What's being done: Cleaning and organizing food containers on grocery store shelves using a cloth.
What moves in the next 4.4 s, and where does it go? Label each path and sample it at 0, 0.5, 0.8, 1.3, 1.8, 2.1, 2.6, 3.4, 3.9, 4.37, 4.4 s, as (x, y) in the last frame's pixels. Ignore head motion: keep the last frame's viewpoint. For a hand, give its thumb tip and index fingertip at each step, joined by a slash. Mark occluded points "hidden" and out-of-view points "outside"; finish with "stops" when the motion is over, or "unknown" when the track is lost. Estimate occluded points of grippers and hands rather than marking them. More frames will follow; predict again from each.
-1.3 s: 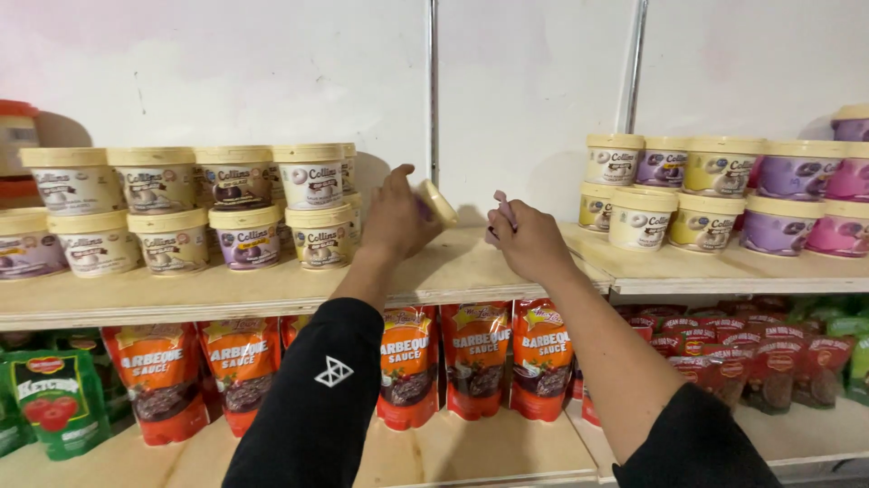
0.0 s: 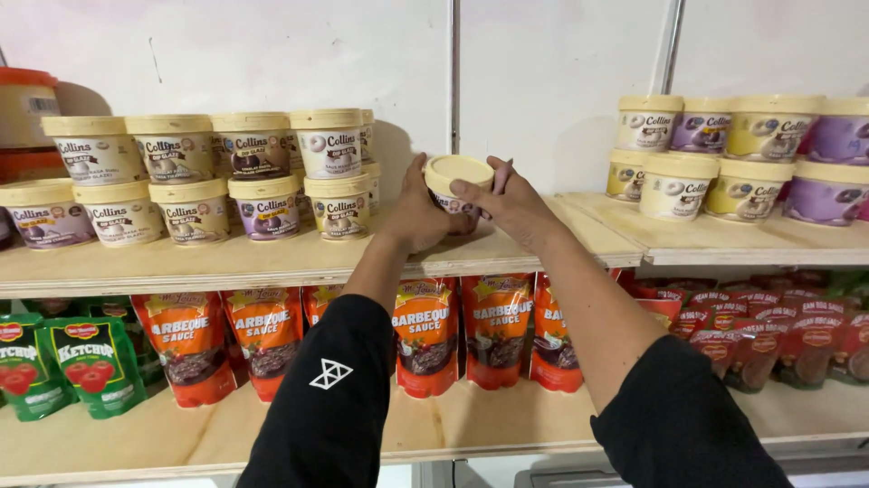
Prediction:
purple Collins tub with cream lid: (458, 191) (439, 179) (455, 188) (450, 189) (459, 193) (451, 201) (464, 189) (452, 187) stops
small mauve cloth: (501, 178) (480, 183) (485, 157) (473, 170) (477, 163) (448, 160) (500, 169) (445, 144) (478, 135) (488, 148) (483, 146)
left hand: (477, 223)/(420, 154) (461, 211)/(413, 150) (477, 229)/(455, 149) (476, 232)/(443, 150) (474, 229)/(438, 161) (481, 233)/(458, 165) (470, 236)/(454, 169) (475, 231)/(449, 165) (473, 220)/(436, 161) (469, 204)/(429, 173) (467, 203)/(434, 175)
right hand: (457, 185)/(480, 158) (460, 188)/(477, 183) (479, 177)/(487, 128) (471, 180)/(482, 165) (475, 170)/(468, 149) (447, 175)/(447, 161) (491, 173)/(489, 164) (462, 155)/(453, 129) (494, 123)/(488, 144) (489, 151)/(480, 168) (493, 154)/(478, 167)

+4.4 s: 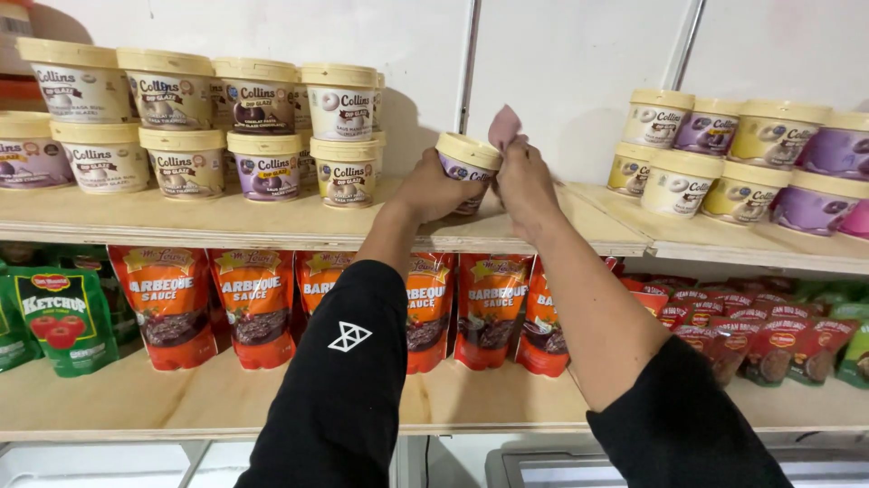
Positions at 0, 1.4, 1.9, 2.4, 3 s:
purple Collins tub with cream lid: (464, 169) (467, 168) (450, 157) (463, 169) (466, 167)
small mauve cloth: (504, 131) (512, 147) (497, 152) (508, 154) (500, 146)
left hand: (483, 187)/(449, 156) (483, 177)/(437, 151) (487, 184)/(420, 125) (479, 188)/(433, 139) (476, 191)/(459, 158)
right hand: (515, 139)/(495, 152) (450, 165)/(471, 187) (475, 148)/(481, 187) (464, 177)/(491, 189) (469, 163)/(488, 171)

